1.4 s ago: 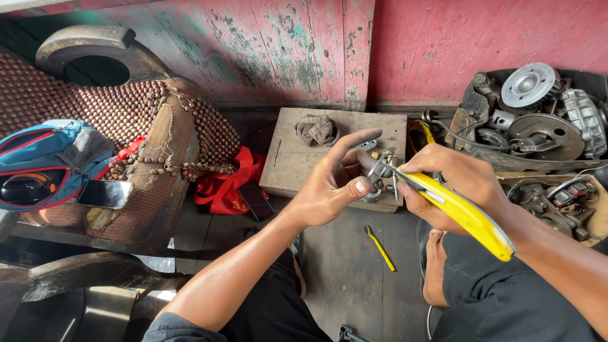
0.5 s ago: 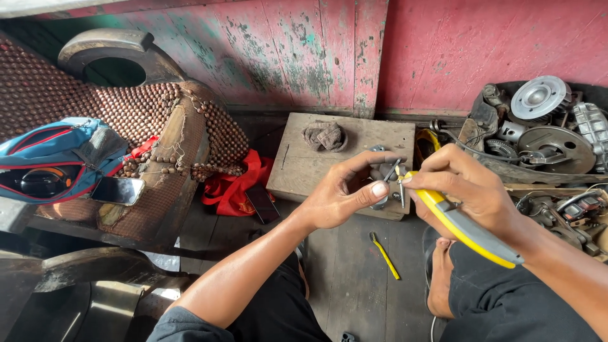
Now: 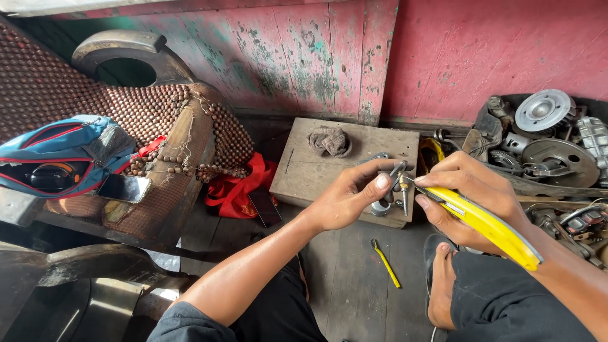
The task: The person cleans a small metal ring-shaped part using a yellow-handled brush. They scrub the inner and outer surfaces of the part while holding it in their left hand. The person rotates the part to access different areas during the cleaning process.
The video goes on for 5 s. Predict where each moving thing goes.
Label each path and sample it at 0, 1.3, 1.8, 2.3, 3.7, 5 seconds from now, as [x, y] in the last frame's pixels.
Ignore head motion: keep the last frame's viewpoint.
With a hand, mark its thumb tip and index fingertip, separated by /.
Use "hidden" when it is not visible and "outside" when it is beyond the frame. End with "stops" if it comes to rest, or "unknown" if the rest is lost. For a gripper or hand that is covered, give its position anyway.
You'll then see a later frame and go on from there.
yellow and grey utility knife: [478, 223] [496, 203] [502, 197] [499, 204] [499, 219] [500, 227]
thin metal ring: [395, 175] [416, 174] [420, 176] [416, 177] [416, 179] [419, 183]
left hand: [387, 179]/[406, 166] [414, 185]/[422, 162] [418, 186]/[430, 169] [413, 187]/[422, 169] [410, 192]/[423, 174] [413, 196]/[429, 173]
right hand: [422, 199]/[419, 181] [438, 191]/[432, 172] [442, 189]/[446, 177] [441, 193]/[443, 179] [441, 204]/[437, 187] [440, 210]/[440, 189]

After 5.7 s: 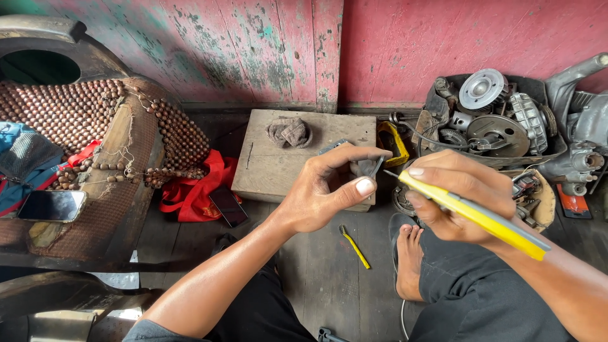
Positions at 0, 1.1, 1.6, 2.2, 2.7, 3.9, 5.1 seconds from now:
yellow and grey utility knife: [470, 212] [454, 218] [460, 218] [443, 236] [453, 237] [442, 237] [436, 236]
right hand: [414, 196]/[412, 175] [401, 198]/[401, 179] [403, 196]/[405, 178] [408, 187]/[382, 166] [406, 198]/[383, 182] [396, 205]/[394, 195] [391, 214]/[392, 192]

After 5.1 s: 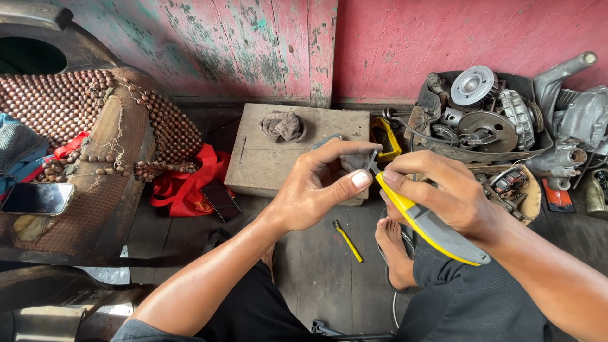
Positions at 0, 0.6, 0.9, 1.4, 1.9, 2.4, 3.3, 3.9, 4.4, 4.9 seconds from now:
yellow and grey utility knife: [428, 224] [421, 231] [452, 209] [446, 210] [443, 215] [439, 219] [437, 214] [414, 210] [406, 209] [430, 170]
thin metal ring: [371, 161] [371, 162] [372, 161] [373, 164] [374, 166] [371, 167] [370, 167] [349, 174] [345, 170] [338, 162]
left hand: [367, 176]/[376, 143] [369, 176]/[377, 145] [369, 176]/[378, 146] [371, 179]/[380, 153] [370, 182]/[381, 154] [366, 176]/[379, 149] [365, 182]/[379, 156] [343, 188]/[355, 162] [341, 186]/[351, 155] [335, 175]/[350, 148]
right hand: [385, 203]/[386, 181] [378, 208]/[379, 191] [395, 183]/[397, 166] [392, 182]/[390, 174] [391, 189]/[388, 178] [389, 191]/[384, 184] [383, 190]/[384, 177] [359, 191]/[357, 176] [354, 186]/[356, 172] [365, 165]/[363, 152]

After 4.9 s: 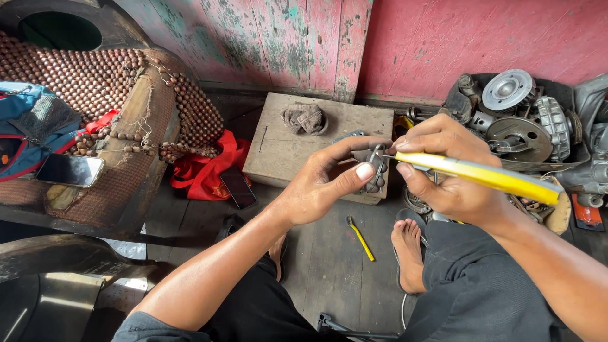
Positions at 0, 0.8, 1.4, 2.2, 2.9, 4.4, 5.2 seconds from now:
yellow and grey utility knife: [473, 172] [470, 179] [470, 183] [472, 190] [451, 219] [432, 241] [471, 201]
thin metal ring: [373, 157] [379, 160] [378, 157] [380, 161] [380, 160] [382, 165] [382, 167]
left hand: [370, 170]/[386, 144] [376, 177]/[385, 148] [376, 172]/[384, 148] [376, 173]/[386, 151] [377, 172]/[385, 145] [380, 179]/[389, 144] [377, 177]/[389, 154]
right hand: [401, 162]/[401, 149] [396, 165]/[406, 152] [396, 166]/[411, 158] [400, 169]/[413, 161] [406, 177]/[401, 163] [390, 205]/[388, 196] [399, 176]/[410, 166]

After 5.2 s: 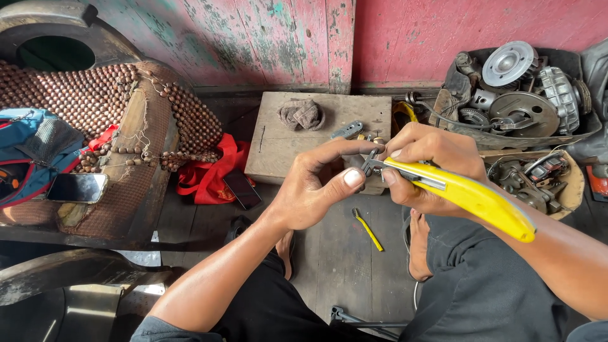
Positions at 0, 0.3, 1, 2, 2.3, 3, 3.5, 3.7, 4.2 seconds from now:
yellow and grey utility knife: [459, 191] [450, 210] [432, 227] [473, 190] [477, 177] [476, 158] [465, 160] [463, 159] [459, 156]
thin metal ring: [368, 162] [367, 162] [370, 166] [355, 160] [354, 156] [363, 155] stops
left hand: [362, 174]/[375, 148] [362, 175]/[376, 148] [366, 181]/[377, 153] [346, 162]/[371, 132] [343, 162]/[355, 129] [348, 166]/[358, 133] [357, 171]/[360, 140] [353, 169]/[356, 141] [349, 169]/[350, 144]
right hand: [385, 171]/[395, 160] [379, 180]/[387, 171] [377, 189]/[388, 183] [403, 158]/[426, 142] [404, 154]/[414, 136] [405, 157]/[399, 136] [395, 162]/[397, 146] [393, 166]/[397, 149] [390, 162]/[392, 147]

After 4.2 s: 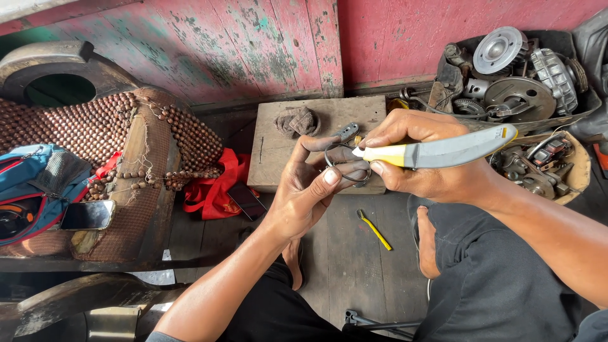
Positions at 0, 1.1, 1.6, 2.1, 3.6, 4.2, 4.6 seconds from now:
left hand: [334, 176]/[335, 150] [329, 173]/[335, 156] [327, 172]/[335, 156] [327, 169]/[334, 158] [322, 168]/[333, 146] [319, 164]/[330, 143] [317, 162]/[331, 145]

